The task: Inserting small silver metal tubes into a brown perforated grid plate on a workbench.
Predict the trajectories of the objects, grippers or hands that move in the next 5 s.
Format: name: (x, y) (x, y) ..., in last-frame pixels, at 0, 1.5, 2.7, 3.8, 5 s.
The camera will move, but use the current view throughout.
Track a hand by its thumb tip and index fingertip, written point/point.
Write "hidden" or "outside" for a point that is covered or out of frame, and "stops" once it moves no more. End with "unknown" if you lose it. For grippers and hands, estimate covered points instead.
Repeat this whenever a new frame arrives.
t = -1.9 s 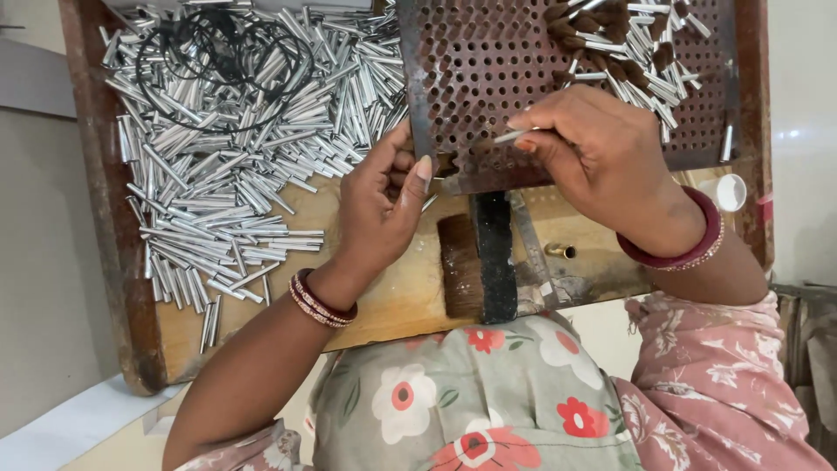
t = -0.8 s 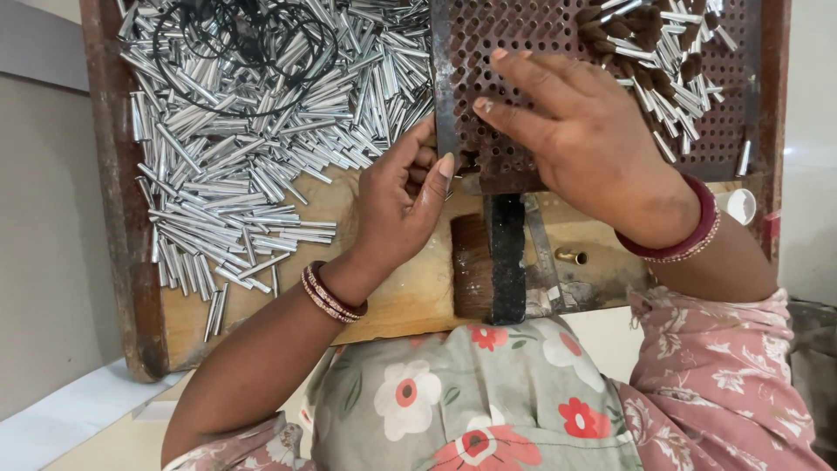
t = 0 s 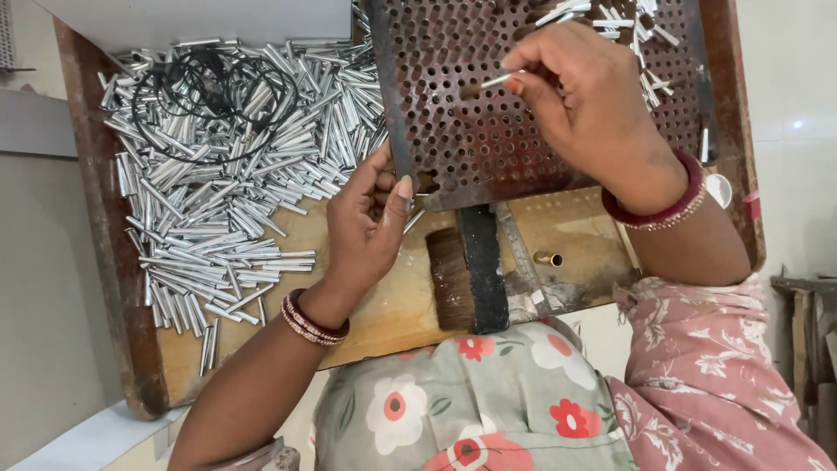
silver tube with brown bristles: hidden hidden hidden (461, 121) (482, 90)
right hand: (516, 73)/(524, 68) (502, 70)/(496, 58) (610, 106)/(625, 98) (536, 73)/(547, 72) (495, 124)/(506, 107)

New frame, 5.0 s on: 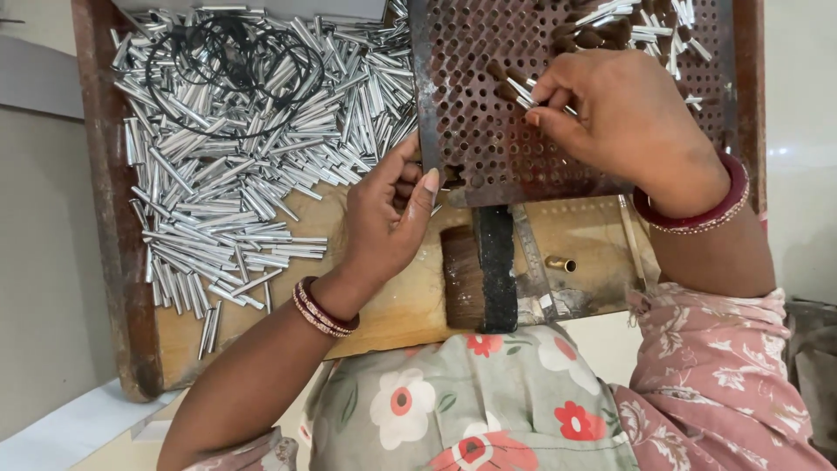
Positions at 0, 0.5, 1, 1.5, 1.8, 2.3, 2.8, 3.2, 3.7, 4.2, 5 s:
silver tube with brown bristles: (515, 85) (520, 58) (490, 82) hidden hidden hidden hidden hidden hidden hidden hidden
silver tube with brown bristles: (518, 98) (518, 98) hidden hidden hidden hidden hidden hidden hidden (510, 85) (499, 67)
right hand: (524, 121)/(536, 104) (533, 68)/(550, 62) (510, 72)/(524, 66) (468, 81)/(524, 70) (465, 65)/(525, 71) (473, 54)/(518, 69) (448, 47)/(508, 59) (472, 84)/(513, 76) (475, 85)/(506, 74) (524, 97)/(539, 85) (511, 56)/(531, 54)

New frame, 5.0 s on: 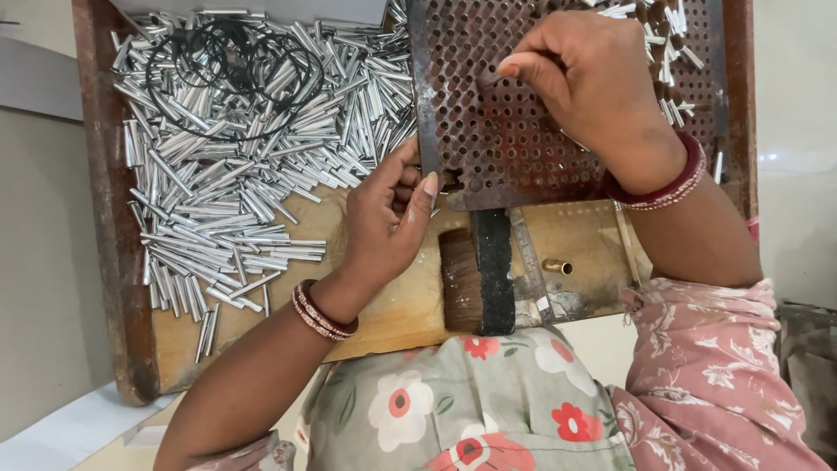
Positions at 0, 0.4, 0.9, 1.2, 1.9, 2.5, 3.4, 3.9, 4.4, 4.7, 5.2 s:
silver tube with brown bristles: hidden hidden (541, 79) (527, 112) (522, 49) hidden hidden hidden hidden hidden hidden
silver tube with brown bristles: hidden hidden hidden hidden hidden hidden hidden hidden (563, 82) (558, 58) hidden
right hand: (510, 63)/(528, 61) (480, 70)/(529, 67) (554, 80)/(581, 73) (553, 117)/(561, 105) (543, 34)/(551, 38) (506, 63)/(542, 48) (561, 44)/(568, 48) (539, 76)/(565, 67) (573, 103)/(583, 89) (579, 48)/(589, 47) (531, 58)/(576, 53)

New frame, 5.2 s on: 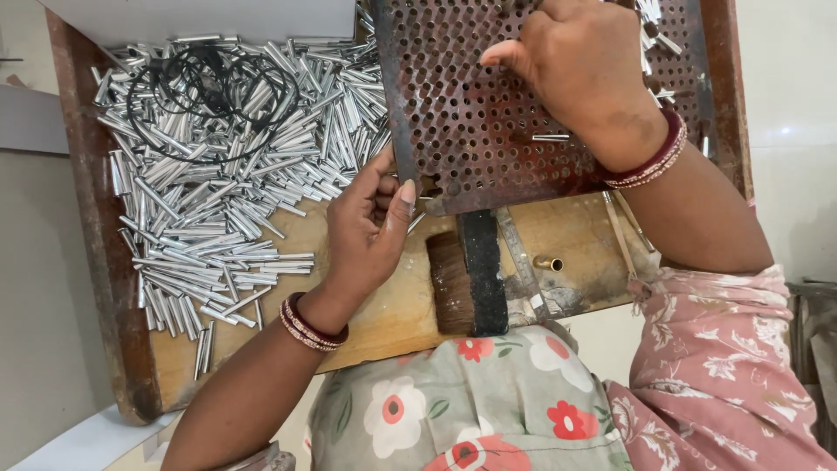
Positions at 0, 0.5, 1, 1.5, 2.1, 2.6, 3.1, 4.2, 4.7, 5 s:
silver tube with brown bristles: (544, 137) (532, 117) (538, 87) (515, 54) hidden hidden hidden hidden hidden hidden
silver tube with brown bristles: hidden hidden hidden (498, 75) (498, 75) (475, 89) hidden hidden hidden hidden
right hand: (501, 60)/(546, 51) (552, 116)/(565, 111) (549, 97)/(562, 93) (537, 42)/(545, 46) (491, 50)/(534, 44) (490, 78)/(510, 73) (449, 92)/(493, 76) (508, 90)/(518, 85) (465, 111)/(502, 92) (462, 106)/(497, 89)

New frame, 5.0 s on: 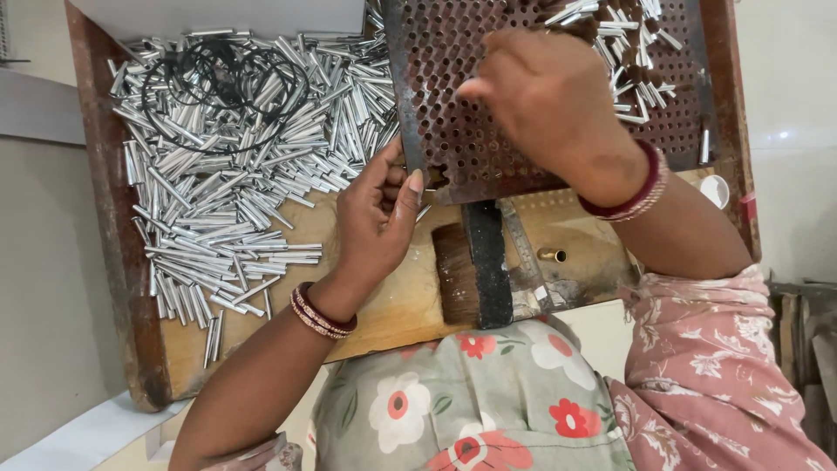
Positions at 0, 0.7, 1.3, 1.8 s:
silver tube with brown bristles: hidden (542, 89) (496, 167) hidden
right hand: (468, 95)/(501, 79) (555, 100)/(569, 96) (509, 167)/(520, 146) (517, 141)/(539, 116)

